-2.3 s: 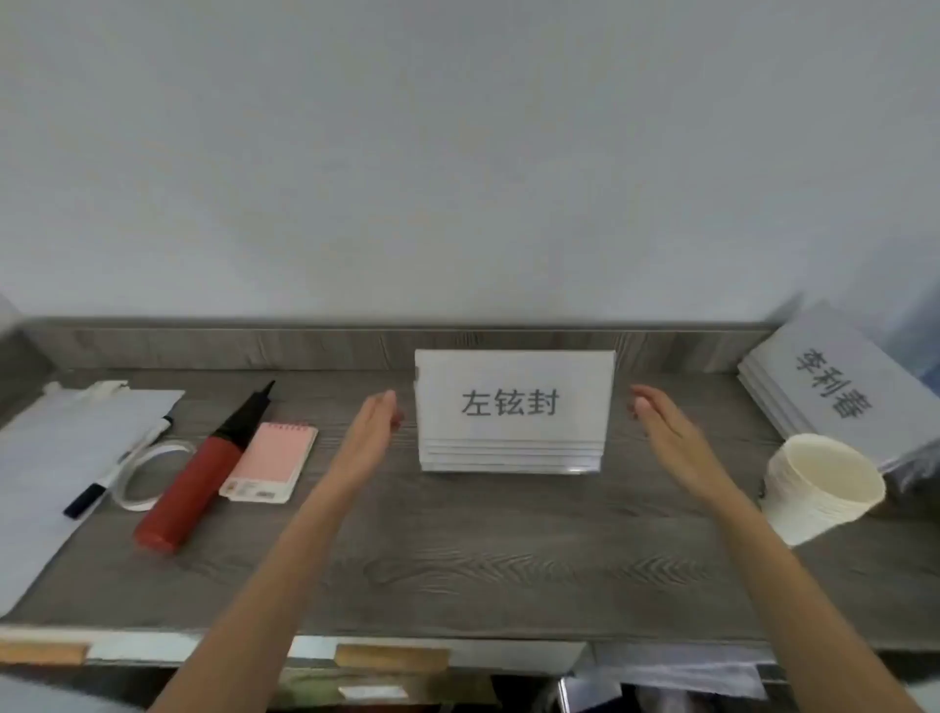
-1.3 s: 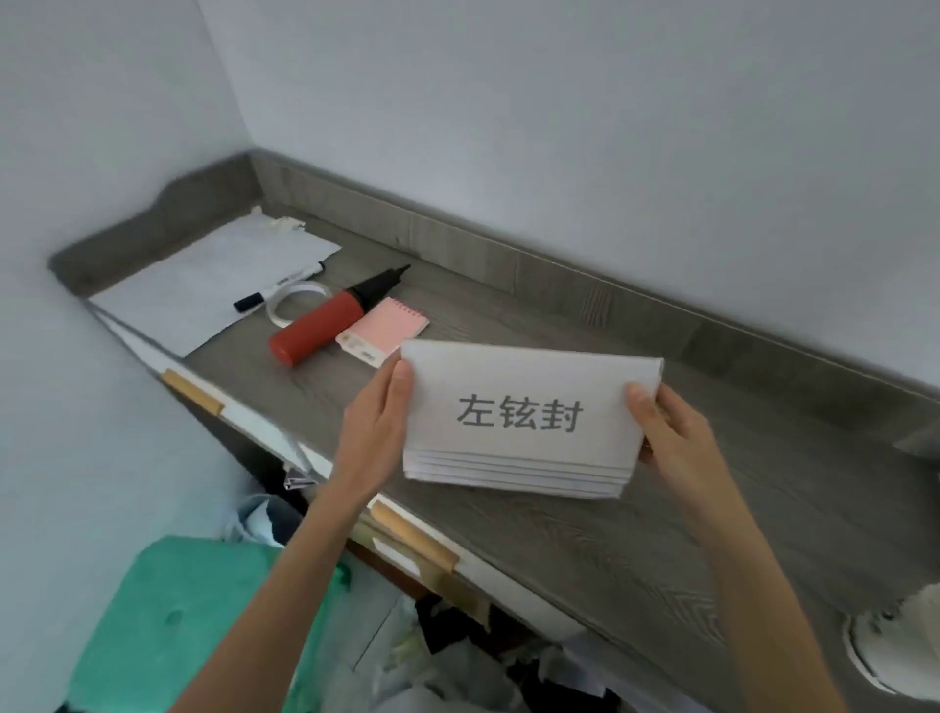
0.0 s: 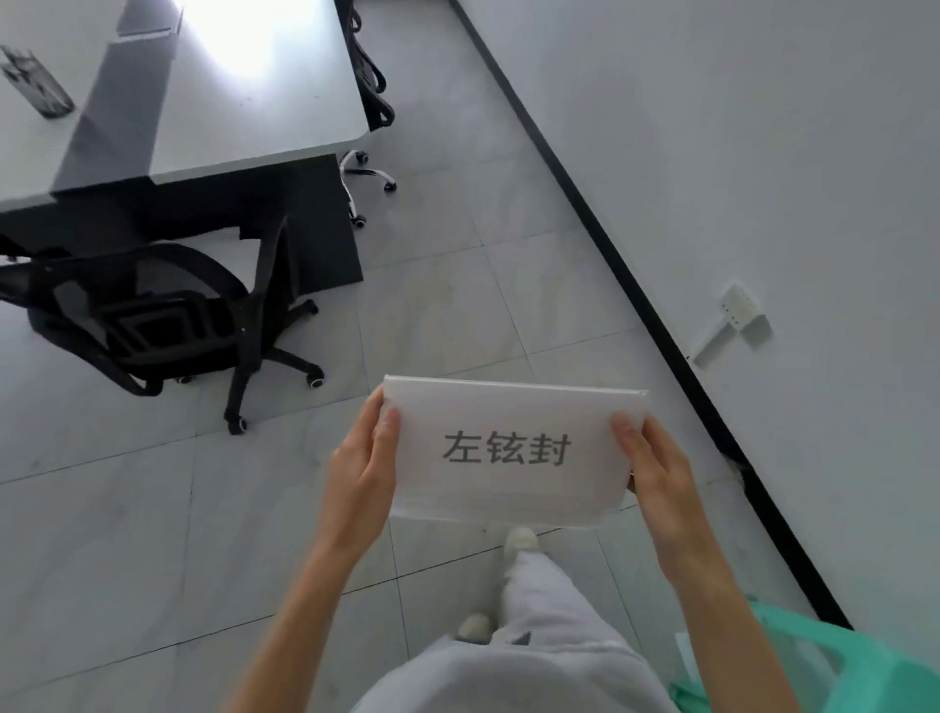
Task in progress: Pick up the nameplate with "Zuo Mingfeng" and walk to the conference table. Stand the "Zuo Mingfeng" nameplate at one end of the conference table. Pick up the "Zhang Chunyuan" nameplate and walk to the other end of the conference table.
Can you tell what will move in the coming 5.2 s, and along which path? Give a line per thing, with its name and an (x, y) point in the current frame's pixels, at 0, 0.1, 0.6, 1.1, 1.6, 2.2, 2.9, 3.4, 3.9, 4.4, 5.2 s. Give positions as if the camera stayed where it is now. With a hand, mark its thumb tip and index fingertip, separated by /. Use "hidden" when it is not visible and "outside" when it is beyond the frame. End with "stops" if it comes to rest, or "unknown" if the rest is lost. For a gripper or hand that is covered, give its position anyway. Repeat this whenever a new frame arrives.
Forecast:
white 左铉封 nameplate: (511, 447) (499, 376) (422, 129) (337, 29) (289, 22) (269, 50) (259, 32) (152, 10) (132, 71) (116, 85) (105, 89)
left hand: (390, 408)/(410, 390) (390, 342)/(408, 333) (344, 124)/(361, 129) (278, 19)/(283, 27) outside/(248, 12) (252, 41)/(232, 44) (230, 13)/(217, 18) (153, 17)/(132, 19) (147, 96)/(139, 97) (153, 106)/(132, 102) (204, 56)/(204, 62)
right hand: (617, 415)/(594, 417) (591, 340)/(571, 342) (466, 75)/(458, 92) outside outside (285, 28)/(259, 9) outside outside (142, 42)/(144, 49) (142, 68)/(142, 58) outside/(212, 1)

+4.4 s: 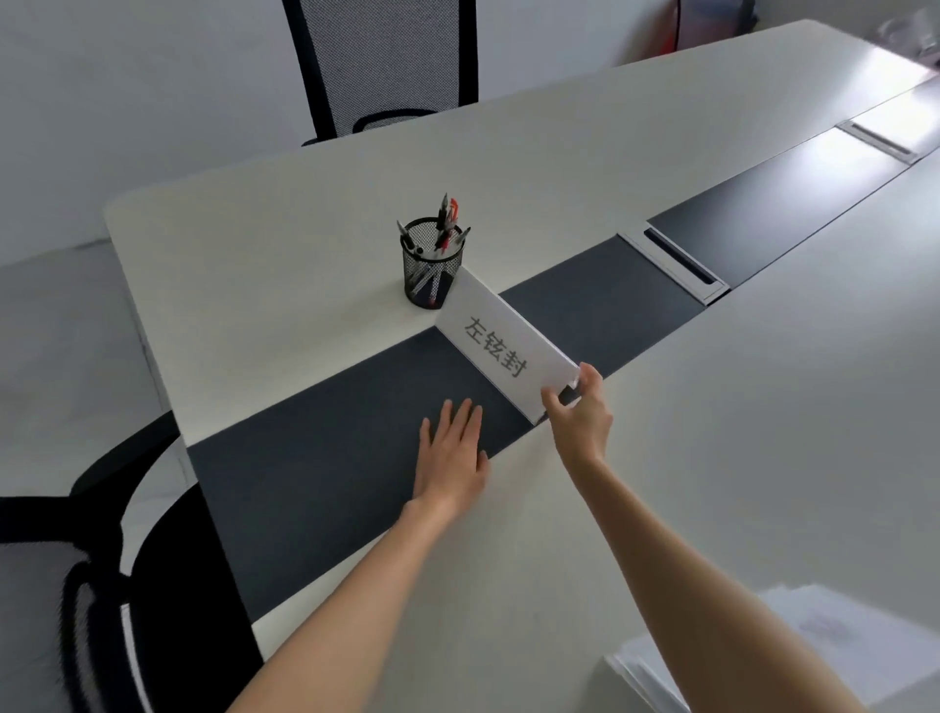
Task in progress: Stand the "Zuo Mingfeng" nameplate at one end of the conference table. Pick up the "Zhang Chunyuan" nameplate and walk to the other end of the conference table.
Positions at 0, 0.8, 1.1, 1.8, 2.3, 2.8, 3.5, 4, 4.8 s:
white 张春源 nameplate: (830, 639) (830, 639) (813, 711) outside (842, 415) (799, 399) (742, 305) (751, 300) (751, 300)
left hand: (481, 443)/(475, 399) (600, 631)/(601, 589) outside outside (826, 426)/(807, 413) (801, 414)/(768, 392) (747, 328)/(709, 300) (774, 327)/(745, 316) outside
right hand: (544, 389)/(573, 364) (840, 583)/(798, 559) outside/(932, 614) outside (938, 389)/(917, 365) (875, 365)/(850, 343) (818, 286)/(779, 255) (856, 299)/(828, 271) (858, 581)/(799, 556)

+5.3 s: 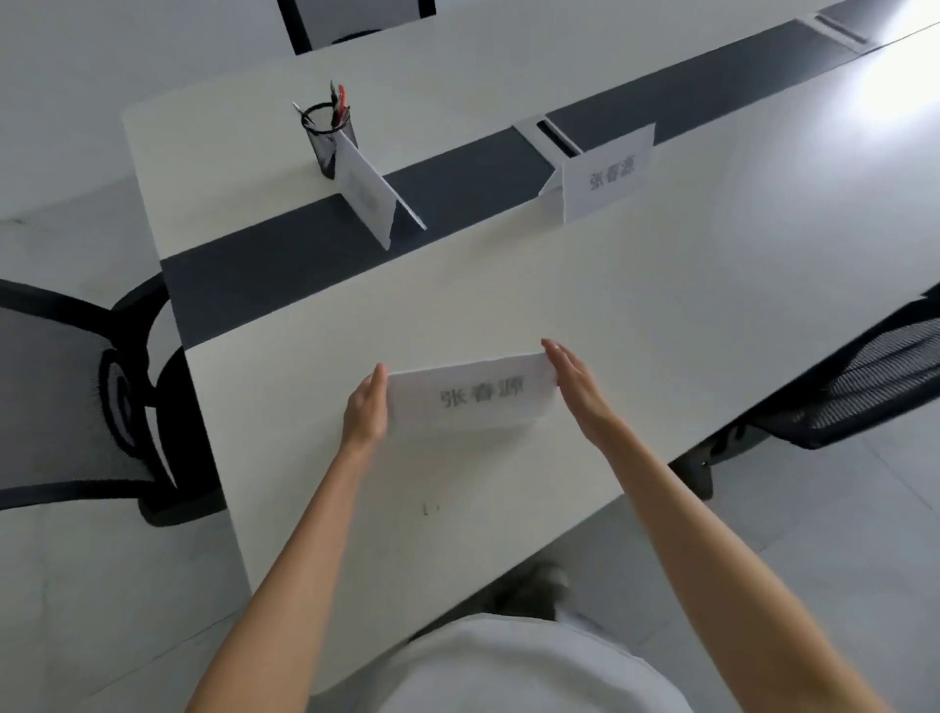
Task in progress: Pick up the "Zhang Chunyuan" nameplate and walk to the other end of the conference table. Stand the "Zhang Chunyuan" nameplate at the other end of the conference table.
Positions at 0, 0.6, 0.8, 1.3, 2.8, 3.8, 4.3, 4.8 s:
white 张春源 nameplate: (472, 394) (635, 490) (804, 590) outside outside outside outside outside
left hand: (382, 364)/(394, 377) (570, 410)/(573, 413) (748, 483)/(743, 477) outside outside (938, 85)/(905, 85) outside outside
right hand: (546, 345)/(536, 343) (754, 491)/(721, 477) outside/(923, 624) outside outside outside outside outside

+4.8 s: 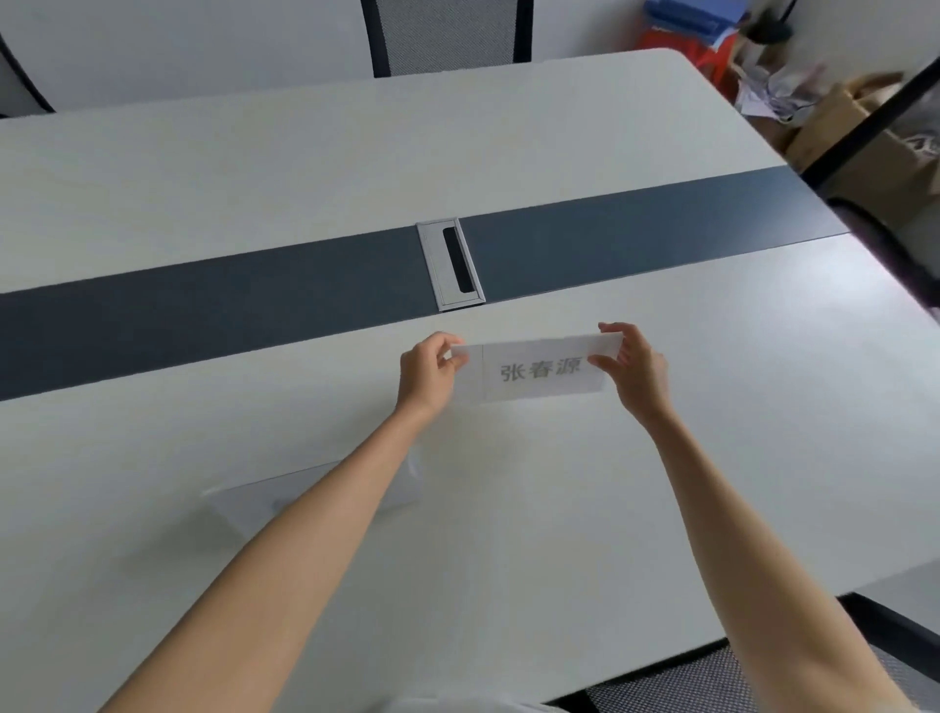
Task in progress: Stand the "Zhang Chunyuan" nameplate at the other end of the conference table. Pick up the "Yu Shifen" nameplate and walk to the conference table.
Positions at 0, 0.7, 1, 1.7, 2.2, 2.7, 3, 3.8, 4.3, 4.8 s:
white 张春源 nameplate: (533, 369) (537, 367) (534, 336) (539, 305) stops
white 余世芬 nameplate: (286, 500) (286, 500) (286, 500) (286, 500) (286, 500) (312, 502) (309, 553) outside outside outside
left hand: (462, 354)/(460, 343) (463, 409)/(459, 377) (479, 384)/(475, 348) (471, 349)/(462, 331) (211, 439)/(215, 424) (200, 489)/(252, 495) (201, 521)/(236, 526) outside outside outside
right hand: (591, 359)/(602, 332) (615, 395)/(612, 367) (608, 372)/(595, 339) (590, 362)/(588, 333) (438, 442)/(434, 429) (400, 439)/(404, 462) (409, 491)/(409, 520) outside outside outside

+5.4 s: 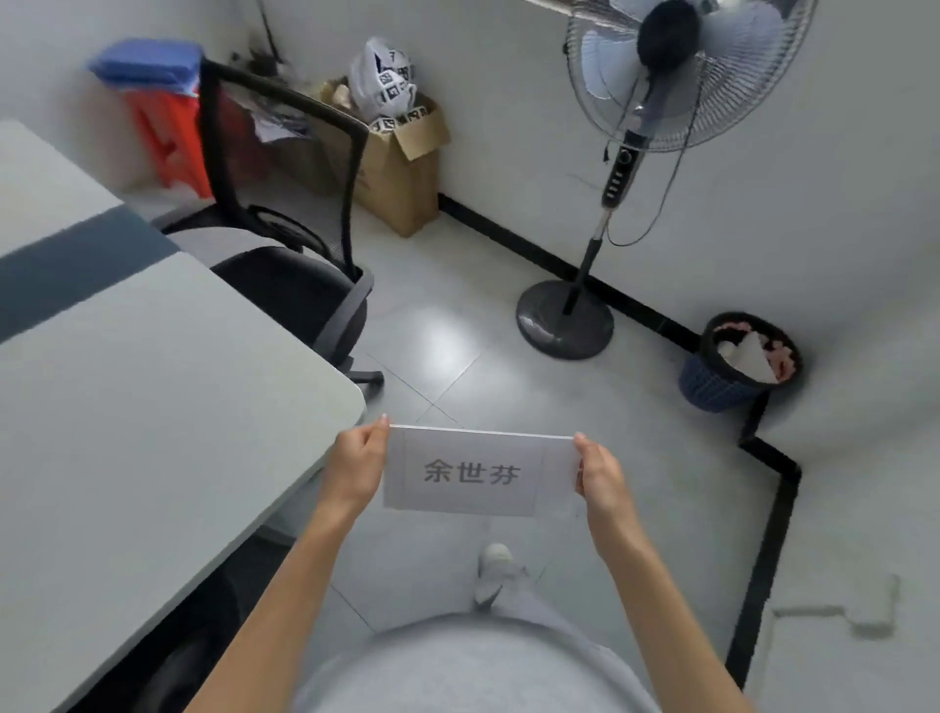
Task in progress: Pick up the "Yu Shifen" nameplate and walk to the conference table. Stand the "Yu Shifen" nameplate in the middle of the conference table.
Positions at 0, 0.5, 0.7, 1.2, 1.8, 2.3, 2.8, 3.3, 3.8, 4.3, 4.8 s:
white 余世芬 nameplate: (479, 472) (278, 335) (221, 339) (175, 332) (182, 310) (59, 218) (22, 238) (6, 259) outside outside outside
left hand: (390, 408)/(392, 451) (173, 396)/(198, 404) (138, 417)/(168, 426) (160, 397)/(146, 431) (187, 376)/(170, 387) (37, 282)/(14, 287) (6, 274)/(1, 287) (9, 302)/outside outside outside outside
right hand: (576, 431)/(566, 455) (317, 280)/(314, 291) (243, 285)/(244, 302) (147, 291)/(148, 309) (162, 296)/(134, 303) (35, 189)/(16, 191) (41, 219)/(14, 230) (58, 233)/(11, 240) outside outside outside

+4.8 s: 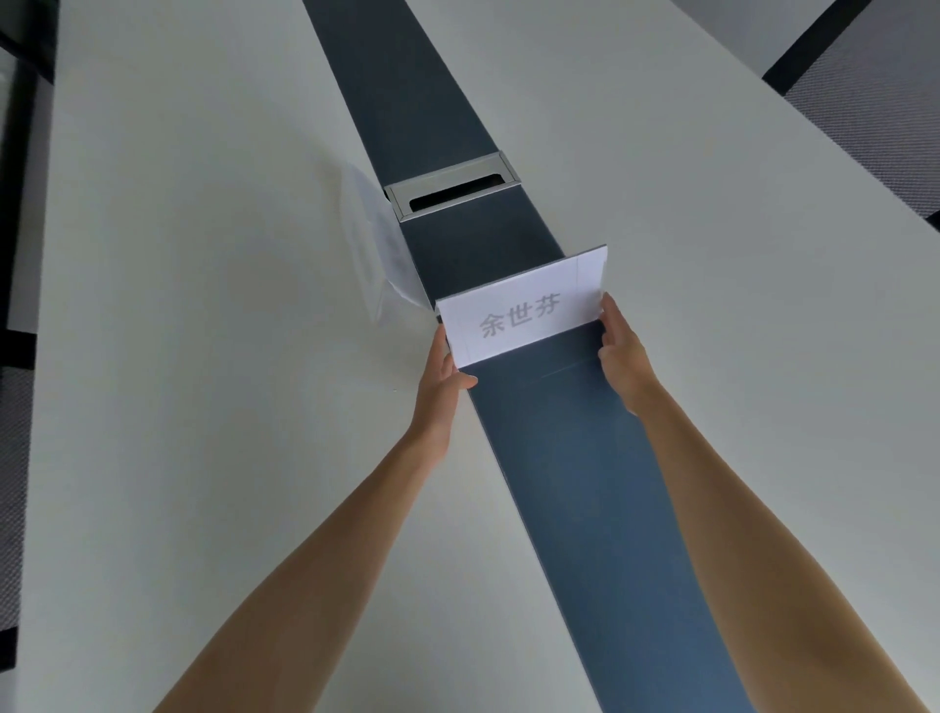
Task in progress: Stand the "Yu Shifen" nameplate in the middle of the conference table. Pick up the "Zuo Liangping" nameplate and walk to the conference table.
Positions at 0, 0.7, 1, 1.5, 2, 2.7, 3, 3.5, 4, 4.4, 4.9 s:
left hand: (482, 375)/(457, 313) (315, 529)/(348, 505) outside outside outside unknown
right hand: (612, 355)/(597, 293) (545, 512)/(542, 478) outside outside outside unknown

